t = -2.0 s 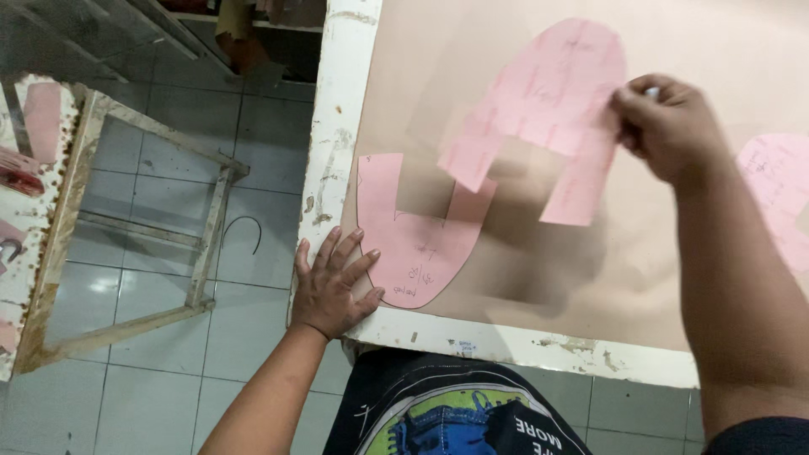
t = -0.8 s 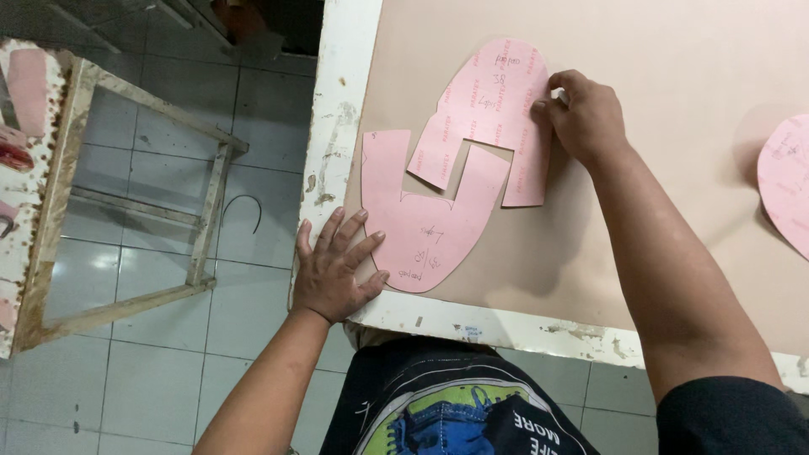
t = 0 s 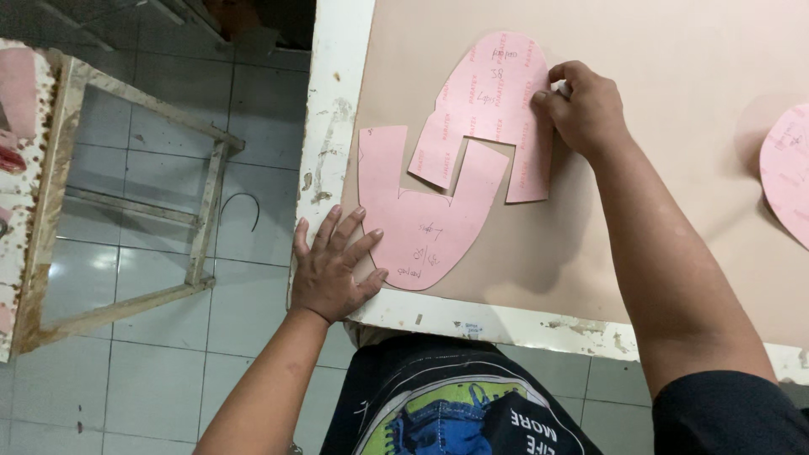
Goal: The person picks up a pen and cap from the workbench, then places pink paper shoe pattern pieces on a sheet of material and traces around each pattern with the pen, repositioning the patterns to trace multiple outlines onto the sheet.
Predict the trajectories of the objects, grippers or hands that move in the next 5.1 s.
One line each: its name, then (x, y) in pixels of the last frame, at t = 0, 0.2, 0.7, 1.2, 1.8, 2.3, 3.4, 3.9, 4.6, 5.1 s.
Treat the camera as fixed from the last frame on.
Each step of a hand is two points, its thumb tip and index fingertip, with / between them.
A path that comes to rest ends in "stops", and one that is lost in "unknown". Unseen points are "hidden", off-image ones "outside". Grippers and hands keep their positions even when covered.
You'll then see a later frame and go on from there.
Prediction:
white pen: (560, 87) (559, 88) (560, 88) (559, 88) (556, 83) hidden (554, 185) (550, 189) (515, 234) hidden
left hand: (383, 275)/(379, 236) (382, 274)/(374, 230) (383, 272)/(373, 227) (382, 271)/(373, 226) (382, 271)/(374, 227) (382, 272)/(374, 226) (421, 196)/(411, 157) (424, 186)/(413, 152) (371, 228)/(366, 190) (372, 235)/(372, 195)
right hand: (538, 96)/(554, 79) (539, 96)/(553, 81) (537, 96)/(553, 81) (537, 93)/(551, 79) (535, 90)/(546, 76) (515, 196)/(561, 157) (508, 196)/(555, 171) (506, 197)/(552, 173) (489, 231)/(516, 213) (469, 249)/(493, 211)

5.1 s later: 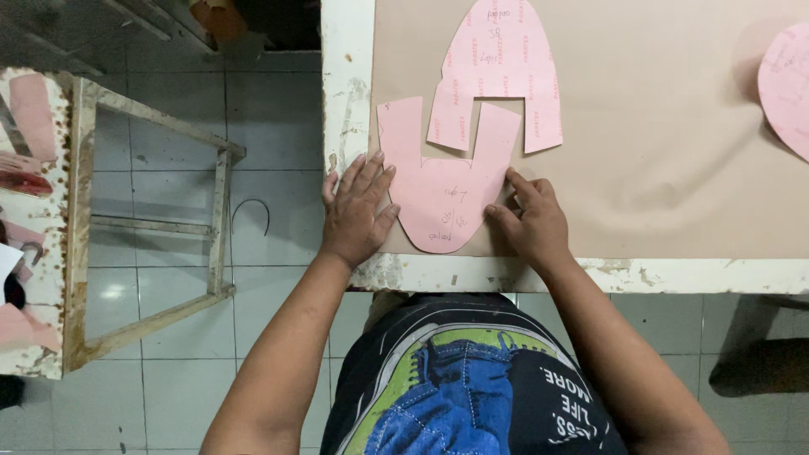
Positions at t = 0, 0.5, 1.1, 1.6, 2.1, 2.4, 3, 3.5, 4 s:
white pen: hidden hidden hidden (452, 164) (400, 194) (402, 200) (396, 176) (389, 114) (395, 85)
left hand: (396, 208)/(392, 171) (395, 209)/(391, 169) (407, 217)/(398, 173) (440, 228)/(429, 197) (448, 236)/(443, 214) (451, 241)/(451, 217) (448, 221)/(441, 194) (406, 152)/(406, 154) (420, 191)/(426, 146)
right hand: (490, 210)/(509, 171) (492, 215)/(508, 171) (491, 214)/(509, 172) (443, 169)/(444, 162) (401, 188)/(404, 184) (402, 210)/(403, 203) (398, 177)/(400, 174) (385, 121)/(390, 119) (390, 92)/(393, 87)

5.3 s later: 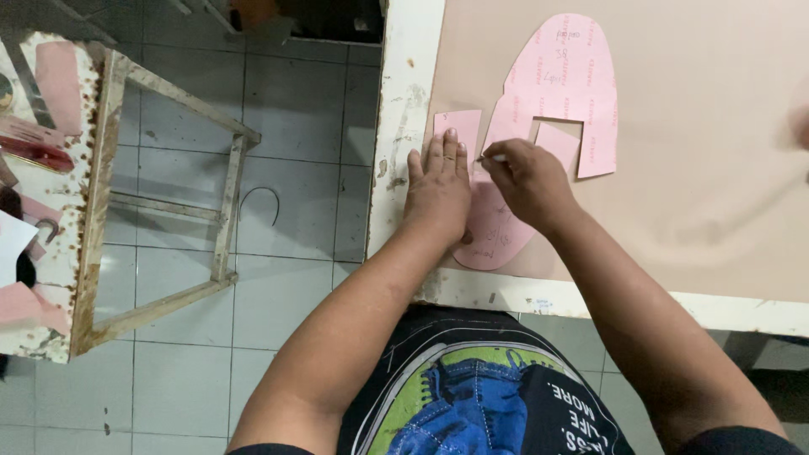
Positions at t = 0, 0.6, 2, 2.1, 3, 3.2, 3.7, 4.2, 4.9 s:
pink paper shoe pattern, two-size label: (489, 206) (489, 206) (489, 206) (489, 206) (489, 206) (489, 206) (489, 206) (498, 201) (607, 97)
pink paper shoe pattern, single-size label: (559, 94) (559, 94) (559, 94) (559, 94) (559, 94) (559, 94) (559, 94) (695, 44) (771, 39)
white pen: (492, 158) (540, 171) (599, 136) (599, 139) (467, 274) (446, 233) (585, 173) (717, 116) (658, 216)
left hand: (463, 240)/(458, 143) (455, 231)/(452, 143) (470, 207)/(509, 182) (468, 208)/(509, 182) (459, 224)/(458, 173) (440, 187)/(457, 167) (459, 199)/(455, 172) (468, 188)/(428, 146) (507, 153)/(527, 145)
right hand: (488, 162)/(492, 154) (536, 175)/(541, 171) (592, 137)/(598, 133) (591, 143)/(596, 138) (466, 281)/(467, 268) (446, 242)/(448, 231) (568, 146)/(594, 120) (671, 110)/(721, 113) (677, 147)/(634, 159)

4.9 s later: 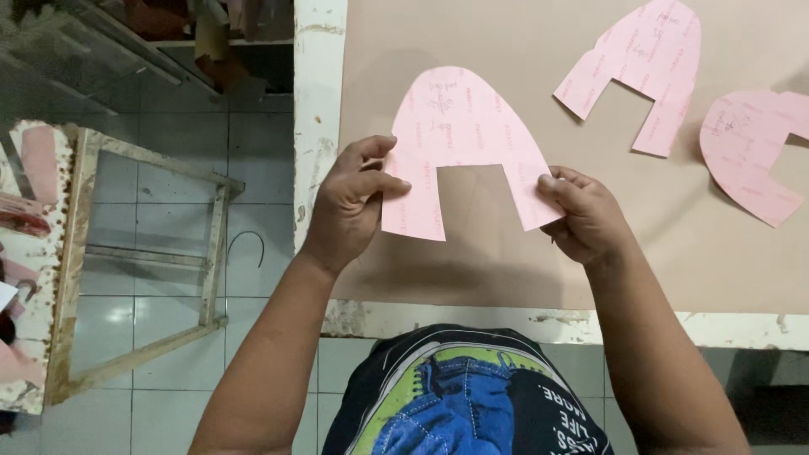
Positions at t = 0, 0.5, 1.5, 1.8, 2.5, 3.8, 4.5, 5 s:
white pen: (555, 238) (541, 179) (536, 177) (534, 179) (534, 183) (538, 198) (541, 210) (542, 212)
left hand: (392, 193)/(404, 185) (392, 206)/(389, 175) (393, 202)/(393, 184) (392, 202)/(393, 185) (391, 202)/(393, 186) (390, 201)/(392, 188) (377, 203)/(382, 186) (391, 201)/(391, 189)
right hand: (558, 173)/(530, 186) (511, 177)/(527, 174) (506, 177)/(526, 169) (506, 178)/(527, 169) (504, 184)/(528, 173) (512, 195)/(525, 180) (511, 212)/(527, 188) (514, 216)/(528, 185)

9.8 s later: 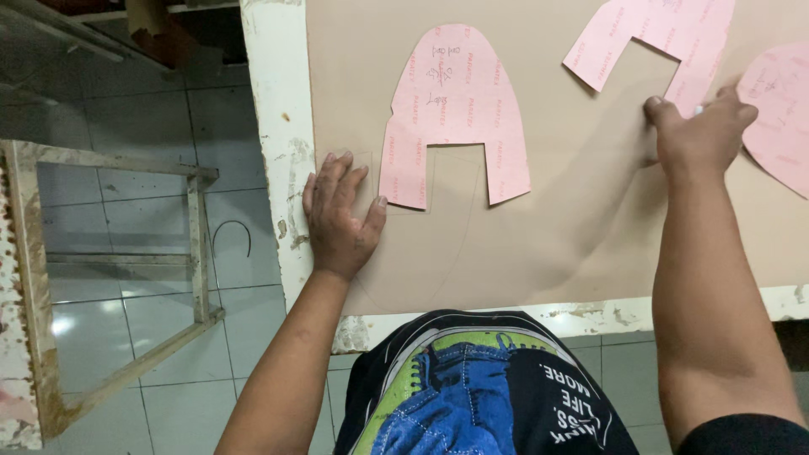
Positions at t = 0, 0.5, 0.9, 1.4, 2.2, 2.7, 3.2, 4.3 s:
pink paper shoe pattern, single-size label: (662, 27) (677, 29) (617, 194) (605, 242) (600, 224) stops
white pen: (698, 110) (729, 100) (716, 245) (716, 238) (692, 181) (680, 185) stops
left hand: (380, 202)/(363, 173) (378, 199)/(363, 172) (369, 196)/(356, 164) (405, 259)/(403, 239) (437, 275)/(430, 254) (439, 273)/(430, 252) (437, 268)/(424, 245) (434, 268)/(423, 242)
right hand: (656, 104)/(717, 95) (670, 103)/(705, 91) (687, 216)/(691, 206) (681, 227)/(702, 205) (661, 176)/(677, 147) (654, 179)/(676, 151) stops

